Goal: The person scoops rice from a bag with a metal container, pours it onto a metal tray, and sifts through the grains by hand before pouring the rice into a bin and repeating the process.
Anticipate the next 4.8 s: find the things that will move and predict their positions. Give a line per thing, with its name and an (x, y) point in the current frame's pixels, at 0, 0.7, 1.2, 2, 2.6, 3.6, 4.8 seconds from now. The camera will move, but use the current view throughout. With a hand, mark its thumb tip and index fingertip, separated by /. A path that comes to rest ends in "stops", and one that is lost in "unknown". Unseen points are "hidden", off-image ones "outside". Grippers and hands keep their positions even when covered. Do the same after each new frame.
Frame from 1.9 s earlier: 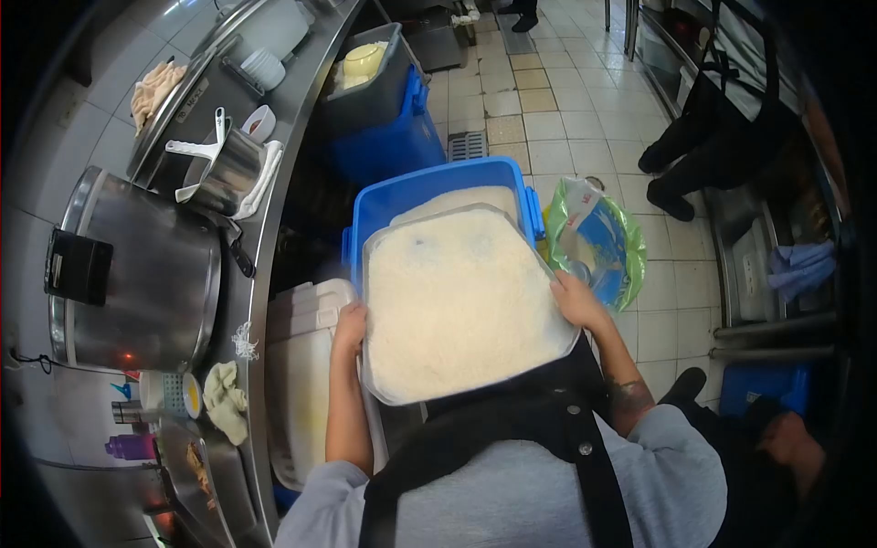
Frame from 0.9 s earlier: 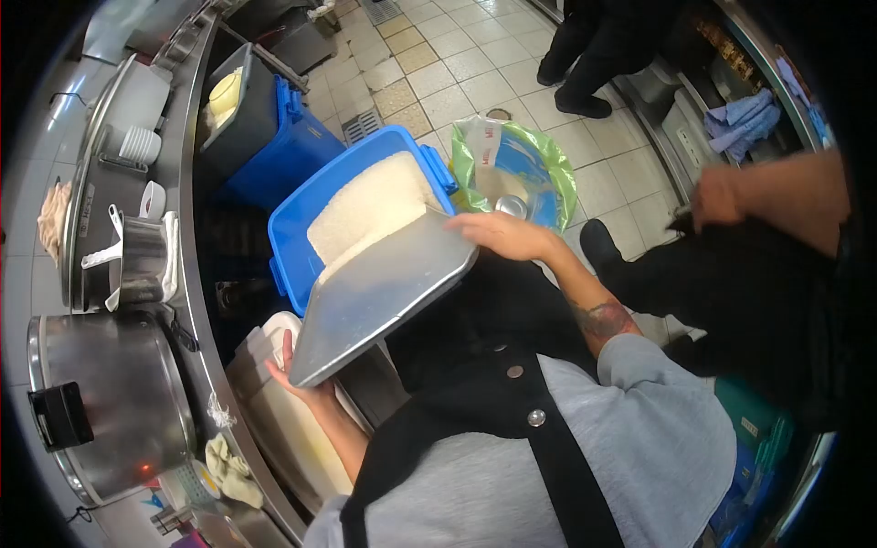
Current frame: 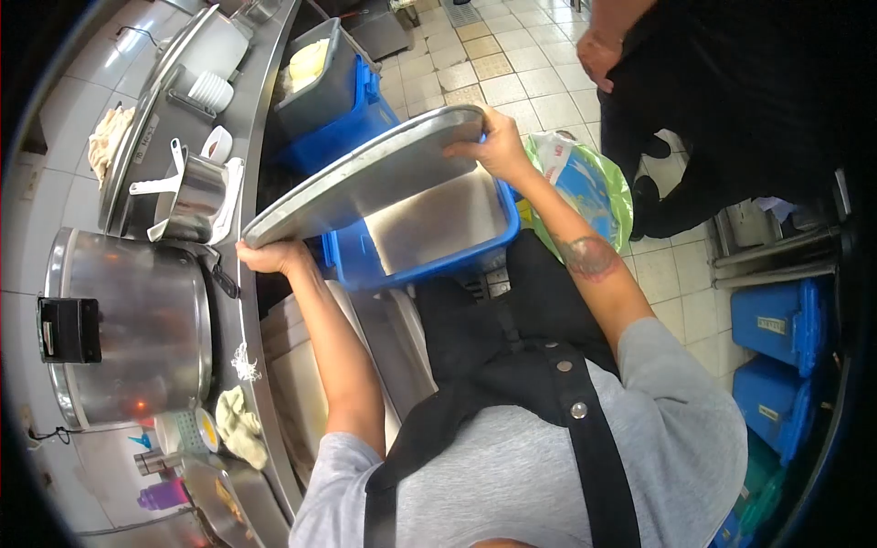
rectangular metal tray: (367, 179) (378, 194) (367, 218) (425, 217) (443, 185) (445, 223) (433, 216)
left hand: (236, 242)/(249, 221) (262, 227)/(272, 214) (232, 265)/(243, 253) (262, 302)/(246, 289) (415, 252)/(408, 246) (378, 255)/(366, 244) (380, 271)/(350, 253)
right hand: (445, 150)/(452, 120) (442, 172)/(468, 139) (448, 206)/(473, 172) (569, 156)/(548, 173) (507, 249)/(505, 246) (528, 271)/(516, 255) (514, 276)/(498, 245)

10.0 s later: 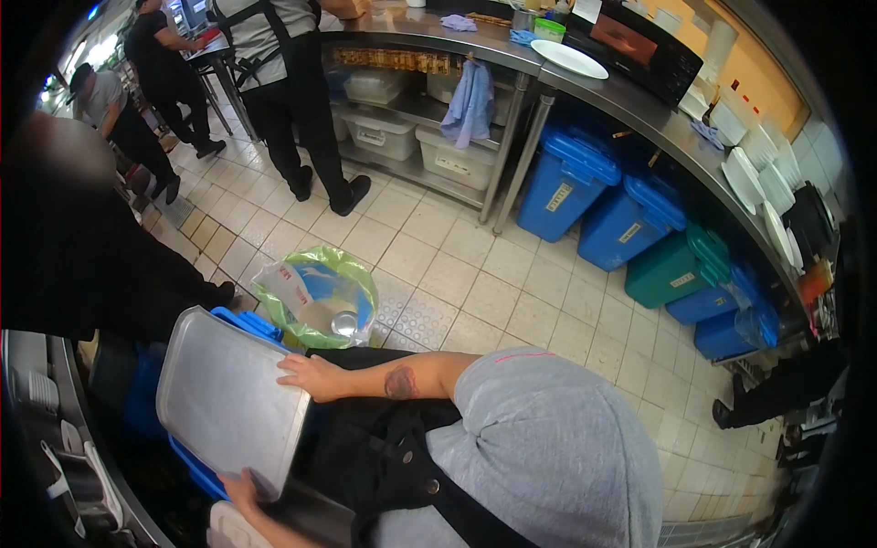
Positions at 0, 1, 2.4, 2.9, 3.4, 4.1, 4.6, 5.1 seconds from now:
rectangular metal tray: (233, 401) (233, 402) (232, 401) (232, 400) (231, 401) (243, 397) (252, 403) (256, 400)
small round metal container: (344, 323) (344, 323) (344, 323) (344, 323) (344, 323) (346, 322) (333, 308) (331, 313)
left hand: (244, 471)/(216, 472) (245, 470)/(217, 472) (244, 470)/(216, 473) (244, 471)/(215, 471) (245, 471)/(218, 475) (244, 485)/(216, 467) stops
right hand: (315, 393)/(281, 382) (315, 392)/(280, 382) (314, 392)/(281, 382) (315, 394)/(281, 382) (300, 391)/(272, 372) (348, 329)/(336, 326) (335, 322)/(320, 311) (359, 348)/(343, 344)

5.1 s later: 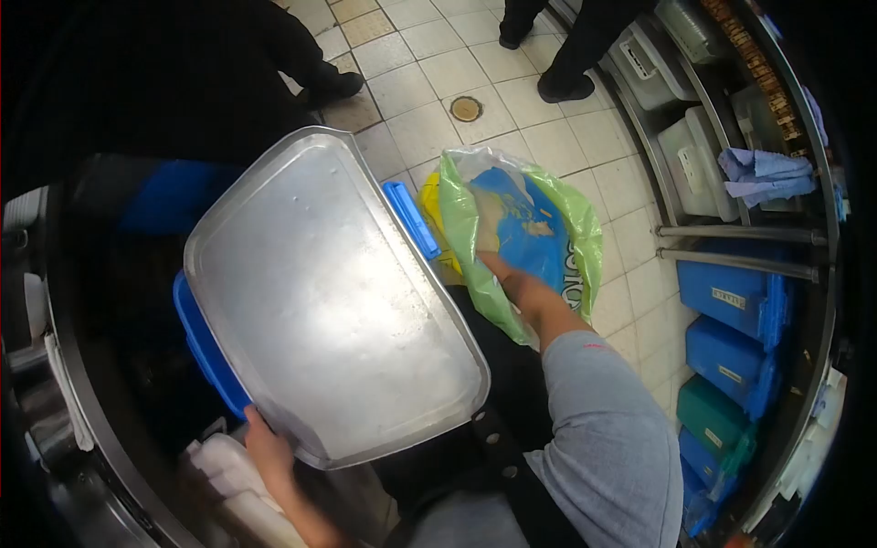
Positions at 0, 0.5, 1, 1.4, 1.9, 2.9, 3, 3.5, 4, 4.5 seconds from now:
rectangular metal tray: (332, 301) (333, 309) (333, 321) (327, 331) (329, 327) (334, 300) (334, 298) (335, 301) (337, 307) (332, 317)
small round metal container: (490, 229) (491, 248) (521, 246) (367, 290) (182, 477) hidden hidden hidden (490, 235) (505, 230)
left hand: (272, 434)/(255, 406) (263, 415)/(253, 399) (263, 410)/(255, 393) (264, 406)/(255, 389) (264, 405)/(257, 389) (267, 414)/(255, 405) (267, 415)/(254, 405) (267, 414)/(254, 404) (264, 411)/(255, 398) (265, 401)/(256, 384)
right hand: (482, 277)/(465, 254) (502, 261)/(493, 226) (540, 269)/(526, 220) (413, 295)/(406, 204) (249, 351)/(164, 453) (450, 205)/(455, 177) (438, 207)/(437, 181) (485, 277)/(467, 262) (502, 248)/(491, 213) (527, 251)/(512, 203)

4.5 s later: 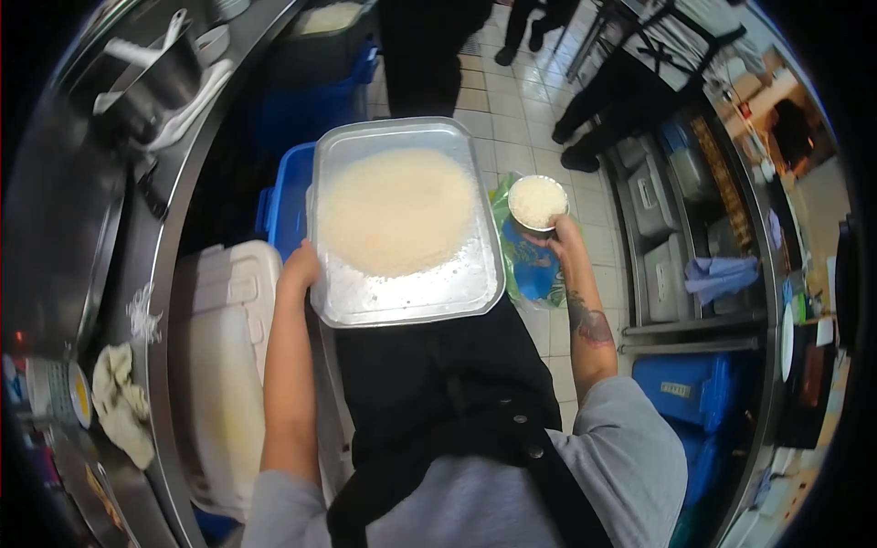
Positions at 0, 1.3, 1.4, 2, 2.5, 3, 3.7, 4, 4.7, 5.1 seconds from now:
small round metal container: (537, 204) (522, 239) hidden hidden hidden hidden hidden hidden hidden hidden
right hand: (544, 221)/(541, 202) (552, 246)/(549, 245) (543, 235)/(538, 232) (395, 261)/(434, 214) (381, 213)/(378, 180) (427, 250)/(411, 238) (405, 286)/(397, 245) (401, 224)/(396, 203) (429, 212)/(407, 200) (337, 267)/(327, 248)

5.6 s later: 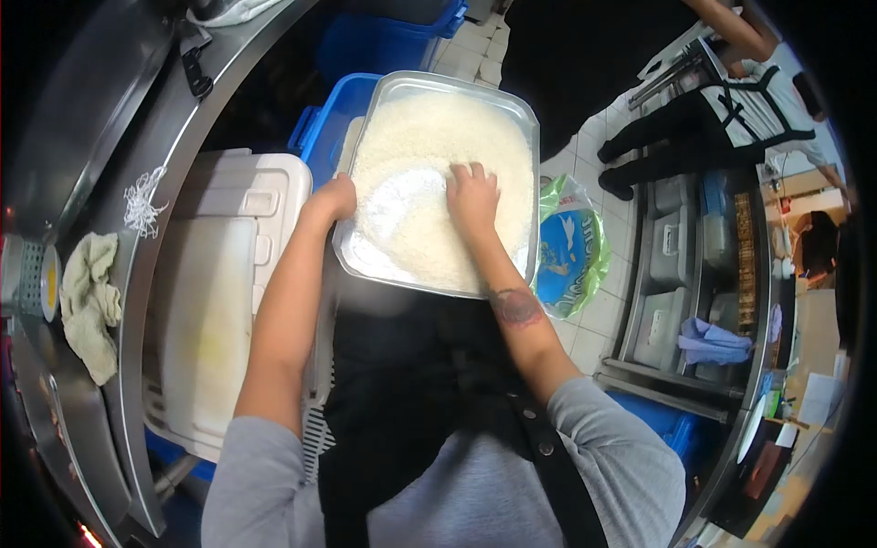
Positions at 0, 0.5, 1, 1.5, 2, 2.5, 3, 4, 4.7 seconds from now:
left hand: (340, 197)/(339, 183) (341, 197)/(339, 183) (340, 199)/(336, 183) (351, 194)/(333, 180) (370, 198)/(337, 177) (348, 196)/(344, 184) (351, 204)/(348, 186) stops
right hand: (452, 186)/(453, 170) (487, 161)/(473, 139) (404, 262)/(389, 241) (425, 224)/(422, 215) (473, 255)/(490, 192) (419, 255)/(416, 227) (432, 261)/(421, 250) (443, 255)/(440, 237) (377, 261)/(370, 231)

